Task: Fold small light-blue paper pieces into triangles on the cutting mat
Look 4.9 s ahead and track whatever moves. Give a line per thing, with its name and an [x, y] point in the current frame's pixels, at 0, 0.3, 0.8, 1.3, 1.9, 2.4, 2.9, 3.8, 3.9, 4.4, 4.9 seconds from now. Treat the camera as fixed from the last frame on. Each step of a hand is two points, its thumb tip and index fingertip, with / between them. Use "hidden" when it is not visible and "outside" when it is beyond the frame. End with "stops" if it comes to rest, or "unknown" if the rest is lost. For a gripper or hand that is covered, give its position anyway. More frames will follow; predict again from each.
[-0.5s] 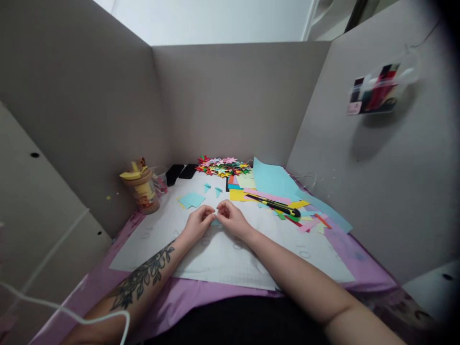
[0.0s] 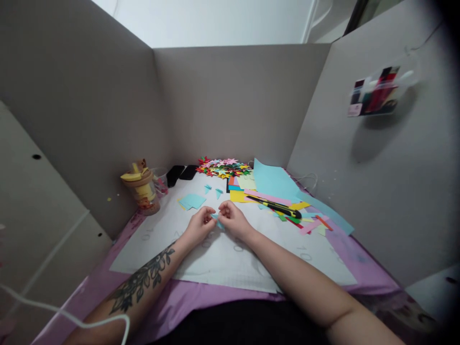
light-blue folded paper triangle: [217, 220] [220, 220] [227, 195] stops
small light-blue paper square: [193, 201] [193, 201] [193, 201] [193, 201] [193, 201] [193, 201] [193, 201] [193, 200] [193, 200] [196, 200] [215, 210]
left hand: [216, 219]/[215, 213] [213, 217]/[214, 210] [207, 214]/[207, 207] [181, 203]/[183, 200] [189, 210]/[196, 209] [189, 211]/[195, 210] [186, 211]/[194, 210] [186, 211]/[194, 210] [186, 211]/[194, 210] [189, 202]/[190, 196] [216, 209]/[213, 208]
right hand: [220, 217]/[221, 210] [224, 215]/[226, 208] [231, 194]/[230, 193] [224, 201]/[228, 198] [201, 215]/[196, 212] [204, 215]/[196, 212] [205, 214]/[195, 209] [206, 212]/[195, 209] [205, 212]/[195, 209] [212, 204]/[206, 201] [228, 203]/[226, 204]

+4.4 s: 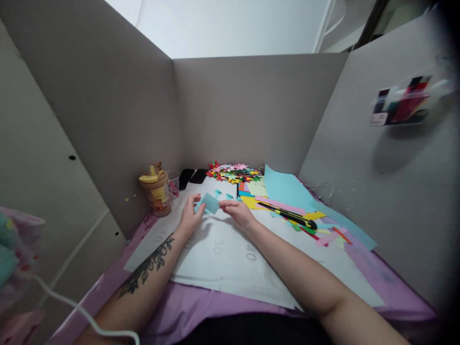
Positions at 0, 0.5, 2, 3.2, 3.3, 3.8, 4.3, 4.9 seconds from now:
small light-blue paper square: [210, 203] [229, 214] [231, 214] [230, 214] [230, 215] [229, 213] [229, 214] [233, 215]
left hand: [202, 205]/[203, 199] [229, 213]/[226, 212] [234, 220]/[231, 210] [235, 219]/[231, 214] [234, 219]/[231, 213] [234, 217]/[229, 212] [235, 218]/[231, 214] [231, 214]/[231, 218]
right hand: [225, 209]/[219, 205] [242, 208]/[239, 209] [238, 212]/[242, 214] [237, 212]/[241, 215] [236, 212]/[241, 215] [236, 212]/[237, 212] [236, 211]/[238, 215] [235, 212]/[236, 216]

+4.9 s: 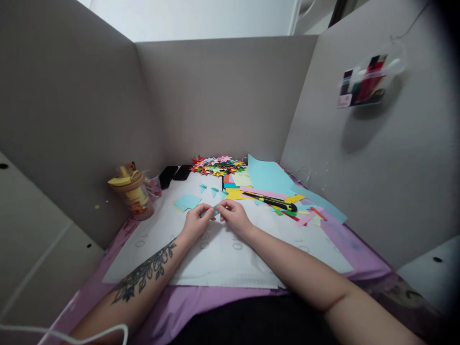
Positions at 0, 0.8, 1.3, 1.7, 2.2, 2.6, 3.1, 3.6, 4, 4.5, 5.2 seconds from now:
small light-blue paper square: [215, 210] [212, 210] [215, 207] [216, 205] [216, 203] [218, 205] [218, 201] [216, 201] stops
left hand: [214, 209]/[214, 213] [215, 214]/[215, 211] [216, 213]/[214, 211] [215, 211]/[210, 207] [215, 211]/[211, 206] [215, 212]/[211, 206] [214, 209]/[208, 202] [210, 209]/[204, 202] [211, 211]/[207, 203] stops
right hand: [217, 207]/[219, 211] [219, 205]/[221, 208] [223, 202]/[224, 205] [214, 212]/[215, 209] [229, 195]/[231, 200] [219, 207]/[220, 209] [218, 205]/[221, 209] [230, 196]/[230, 195] [225, 205]/[226, 200] stops

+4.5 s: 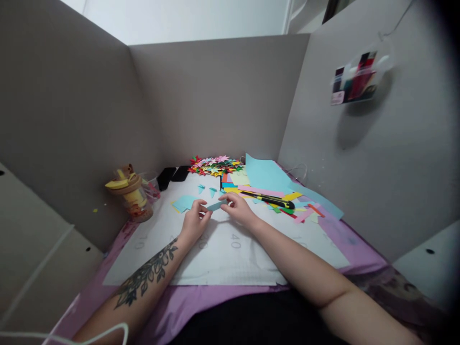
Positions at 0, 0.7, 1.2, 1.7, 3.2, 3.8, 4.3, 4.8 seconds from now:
small light-blue paper square: [216, 205] [215, 204] [216, 215] stops
left hand: [210, 212]/[206, 204] [210, 212]/[207, 205] [211, 214]/[210, 208] [205, 219]/[211, 216] [211, 231]/[223, 228] stops
right hand: [223, 206]/[221, 200] [224, 205]/[223, 202] [226, 212]/[220, 215] [223, 218]/[218, 223] [225, 220]/[224, 221] [222, 217]/[223, 218] stops

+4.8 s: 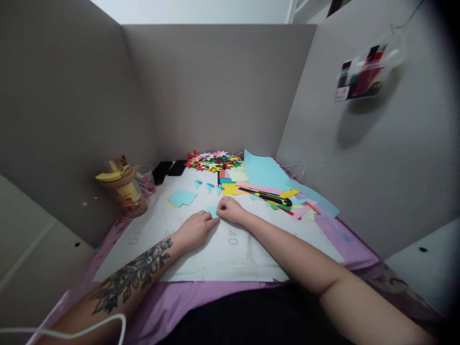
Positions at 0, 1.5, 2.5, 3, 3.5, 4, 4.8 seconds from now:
left hand: [211, 226]/[220, 222] [207, 223]/[214, 219] [205, 223]/[210, 224] [208, 217]/[208, 220] [208, 215]/[208, 218] [208, 215]/[208, 218] [201, 216]/[205, 215]
right hand: [219, 212]/[219, 214] [225, 214]/[218, 218] [220, 222]/[213, 226] [222, 223]/[214, 227] [227, 222]/[213, 226] [223, 222]/[211, 225] [224, 222]/[215, 226]

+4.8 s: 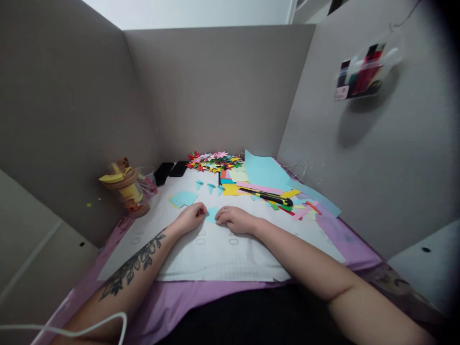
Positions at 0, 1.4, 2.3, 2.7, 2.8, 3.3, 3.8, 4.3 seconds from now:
small light-blue paper square: [211, 213] [210, 202] [213, 218] stops
left hand: [202, 216]/[206, 215] [208, 210]/[209, 205] [206, 230]/[218, 232] stops
right hand: [224, 222]/[216, 226] [213, 214]/[209, 212] [219, 218]/[219, 220] [216, 216]/[217, 217] stops

